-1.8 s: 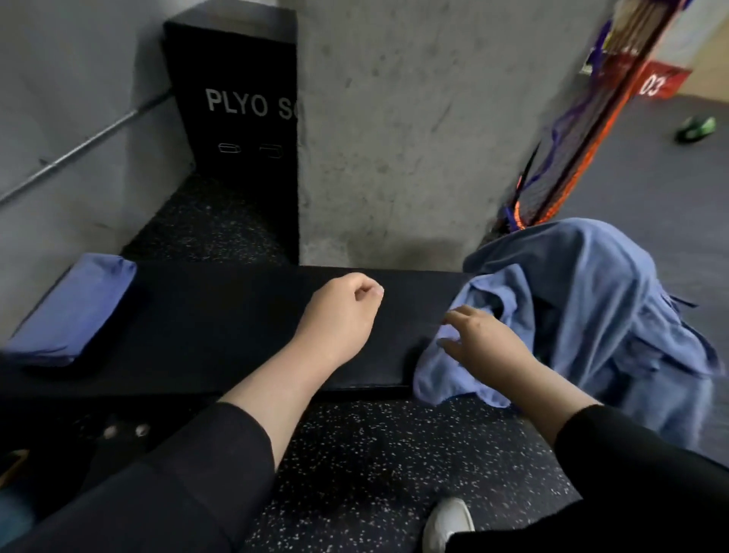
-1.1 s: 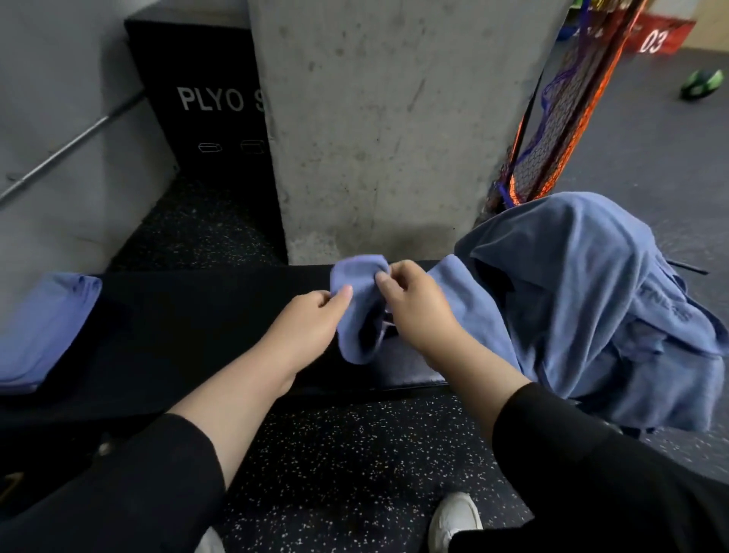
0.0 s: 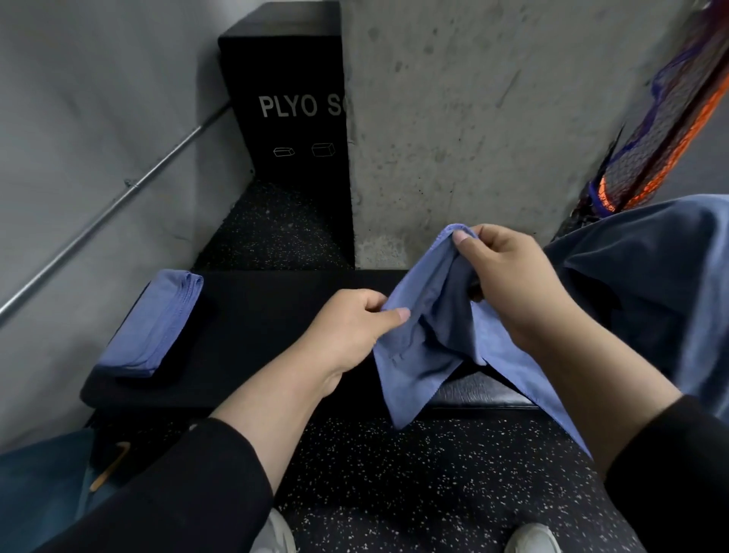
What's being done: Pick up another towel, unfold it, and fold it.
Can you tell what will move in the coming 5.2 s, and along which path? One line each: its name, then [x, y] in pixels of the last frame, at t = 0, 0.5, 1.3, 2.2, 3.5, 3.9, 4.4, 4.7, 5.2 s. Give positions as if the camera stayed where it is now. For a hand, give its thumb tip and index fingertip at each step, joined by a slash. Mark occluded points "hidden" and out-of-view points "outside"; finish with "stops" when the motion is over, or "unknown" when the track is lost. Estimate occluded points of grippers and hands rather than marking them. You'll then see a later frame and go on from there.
blue microfiber towel: [439, 325] [455, 307] [473, 323] [421, 341] [416, 356] [416, 348] [413, 347] [413, 341] [420, 341]
left hand: [406, 310]/[394, 325] [335, 285]/[336, 306] outside/[193, 61] [371, 244]/[358, 216] [396, 327]/[393, 292] [390, 340]/[387, 298] [385, 357]/[390, 316] [379, 349]/[371, 334] [348, 401]/[355, 381]
right hand: [459, 232]/[457, 261] [555, 169]/[531, 193] outside [461, 247]/[493, 211] [426, 321]/[438, 286] [431, 320]/[432, 293] [437, 336]/[432, 304] [441, 346]/[443, 335] [516, 415]/[494, 387]

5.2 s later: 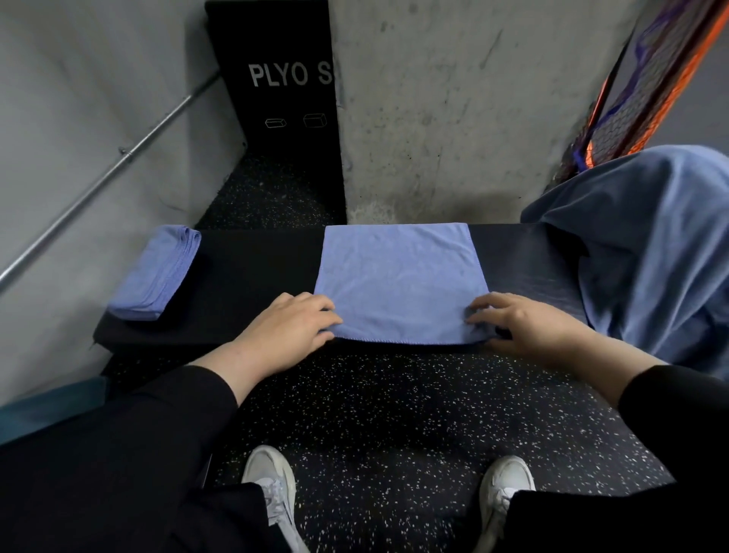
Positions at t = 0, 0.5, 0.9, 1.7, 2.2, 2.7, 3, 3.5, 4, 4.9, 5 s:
blue microfiber towel: [402, 285] [401, 280] [399, 280] [405, 297] [395, 276] [396, 286] [401, 306] [406, 285] [401, 292] [411, 298] [403, 294]
left hand: [336, 336]/[344, 321] [325, 326]/[324, 333] [334, 312]/[314, 332] [313, 312]/[304, 330] [314, 237]/[307, 257] [328, 257]/[320, 275] [327, 297]/[308, 311] [313, 215]/[327, 230] [342, 250]/[328, 265] [318, 220]/[322, 244] [315, 212]/[310, 236]
right hand: [486, 346]/[468, 324] [493, 317]/[482, 311] [493, 305]/[489, 305] [503, 303]/[498, 308] [479, 235]/[474, 248] [461, 257]/[460, 268] [470, 289]/[483, 304] [490, 227]/[483, 232] [467, 245]/[461, 256] [499, 235]/[501, 240] [492, 226]/[495, 233]

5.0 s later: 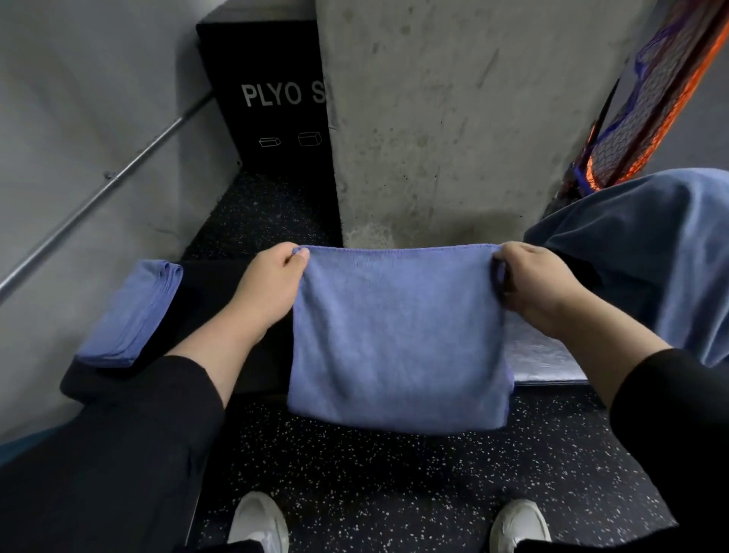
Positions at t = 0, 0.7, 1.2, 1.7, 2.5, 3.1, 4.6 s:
blue microfiber towel: [401, 336] [400, 345] [401, 347] [400, 340] [395, 297] [395, 309] [386, 312]
left hand: [303, 248]/[298, 273] [312, 268]/[306, 288] [325, 279]/[334, 262] [321, 273]/[313, 282] [155, 146]/[139, 174] [257, 186]/[262, 194] [309, 347]/[301, 337]
right hand: [496, 260]/[500, 268] [478, 265]/[475, 278] [454, 278]/[459, 265] [467, 271]/[472, 272] [624, 138]/[684, 155] [502, 171]/[521, 180] [449, 369]/[448, 358]

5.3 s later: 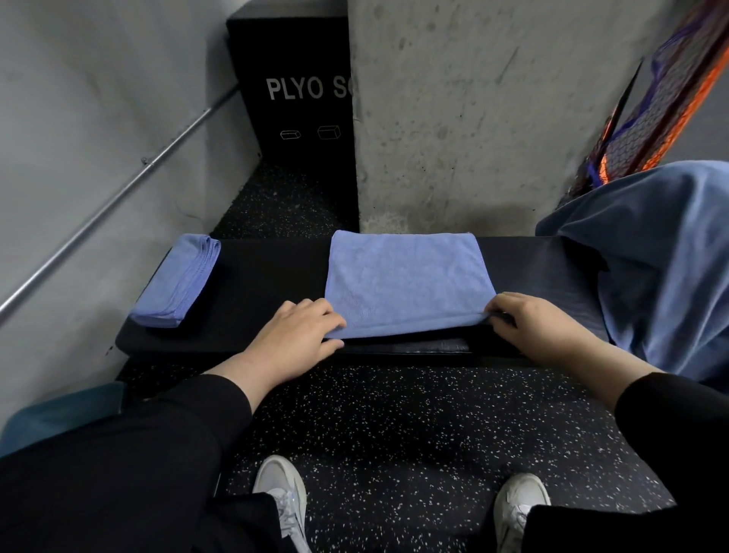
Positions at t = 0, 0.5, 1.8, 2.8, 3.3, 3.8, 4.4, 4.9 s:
blue microfiber towel: [408, 285] [407, 283] [408, 295] [394, 277] [389, 284] [391, 276] [396, 308] [395, 302]
left hand: [345, 338]/[346, 322] [319, 321]/[317, 332] [336, 242]/[331, 223] [343, 291]/[347, 276] [339, 327]/[348, 322] [362, 341]/[367, 308] [363, 298]/[365, 307] [353, 274]/[344, 246]
right hand: [495, 322]/[492, 320] [502, 321]/[496, 325] [461, 240]/[478, 229] [383, 288]/[387, 283] [407, 315]/[405, 314] [414, 321]/[415, 322] [428, 311]/[419, 309] [416, 279]/[437, 281]

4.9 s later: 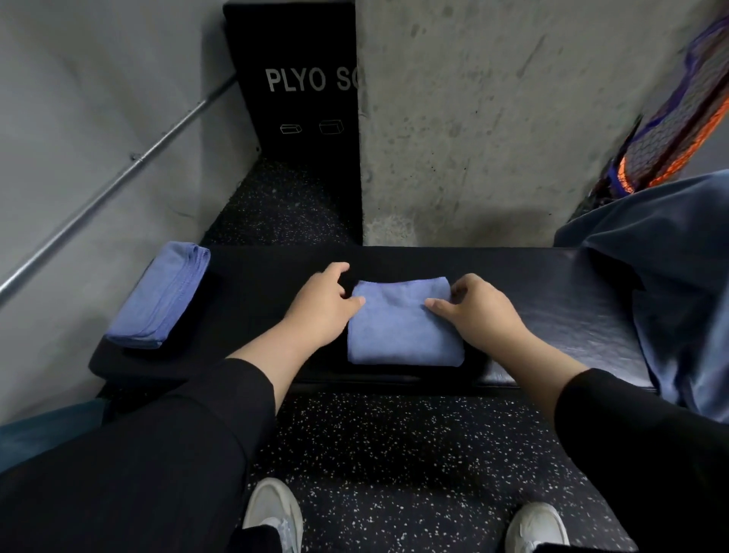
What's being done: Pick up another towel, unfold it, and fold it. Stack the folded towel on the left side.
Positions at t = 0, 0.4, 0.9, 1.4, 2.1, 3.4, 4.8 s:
blue microfiber towel: [404, 323] [403, 326] [403, 327] [407, 322] [396, 315] [343, 295] [219, 292]
left hand: [358, 292]/[348, 259] [388, 321]/[387, 292] [377, 334]/[375, 309] [385, 347]/[380, 343] [376, 300]/[372, 279] [319, 311]/[311, 298] [160, 306]/[179, 290]
right hand: [429, 298]/[452, 300] [410, 322]/[406, 296] [432, 345]/[423, 318] [438, 348]/[443, 330] [416, 330]/[414, 303] [362, 262]/[363, 260] [218, 265]/[224, 243]

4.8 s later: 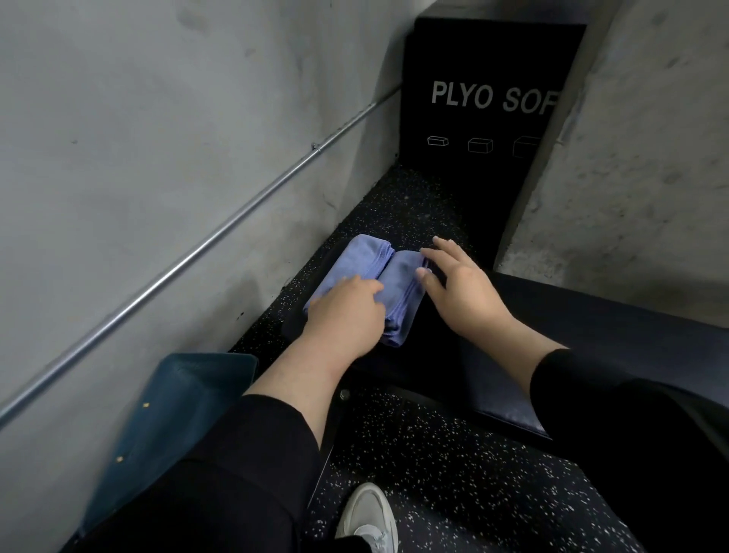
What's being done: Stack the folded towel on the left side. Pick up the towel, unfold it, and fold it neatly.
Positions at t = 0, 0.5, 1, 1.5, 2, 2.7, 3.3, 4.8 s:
left hand: [371, 299]/[381, 286] [593, 293]/[584, 270] outside outside outside [703, 331]/[680, 363] [646, 272]/[658, 285] [699, 331]/[697, 342]
right hand: [420, 271]/[423, 250] [685, 350]/[669, 329] outside outside outside outside [686, 392]/[679, 346] [699, 329]/outside

